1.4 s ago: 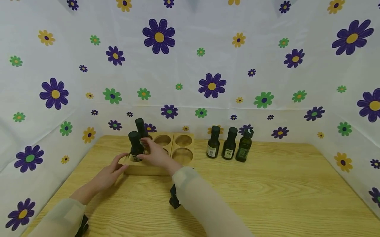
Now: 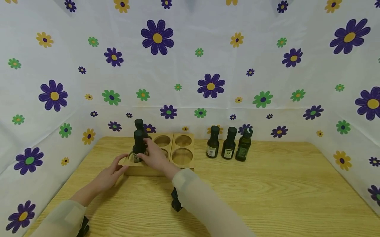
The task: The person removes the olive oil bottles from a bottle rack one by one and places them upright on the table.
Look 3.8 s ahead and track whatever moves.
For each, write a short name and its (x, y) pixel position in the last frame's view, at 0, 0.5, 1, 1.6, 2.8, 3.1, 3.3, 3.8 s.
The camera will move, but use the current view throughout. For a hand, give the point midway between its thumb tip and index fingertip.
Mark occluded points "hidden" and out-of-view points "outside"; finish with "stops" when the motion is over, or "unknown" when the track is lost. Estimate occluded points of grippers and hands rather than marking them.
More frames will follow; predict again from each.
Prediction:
dark olive oil bottle: (140, 146) (144, 142) (162, 135) (188, 136) (220, 151) stops
right hand: (143, 146) (147, 140) (165, 135) (190, 136) (222, 151) stops

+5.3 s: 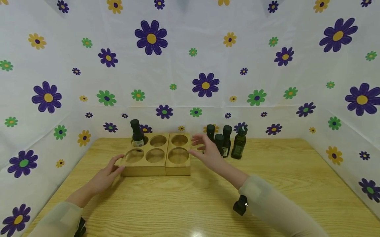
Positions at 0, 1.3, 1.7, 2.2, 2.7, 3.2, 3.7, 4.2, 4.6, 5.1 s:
right hand: (191, 143) (157, 133) (153, 133) (146, 135) (142, 136) stops

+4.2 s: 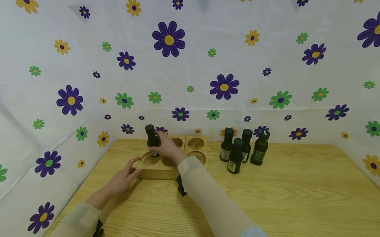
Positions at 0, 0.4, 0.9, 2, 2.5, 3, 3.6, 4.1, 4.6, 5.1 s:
dark olive oil bottle: (153, 140) (154, 140) (155, 140) (157, 133) (168, 134) (187, 138) (221, 146) (248, 154) (263, 161) (260, 159)
right hand: (155, 139) (155, 139) (157, 139) (159, 132) (170, 134) (189, 139) (221, 148) (246, 154) (261, 158) (259, 157)

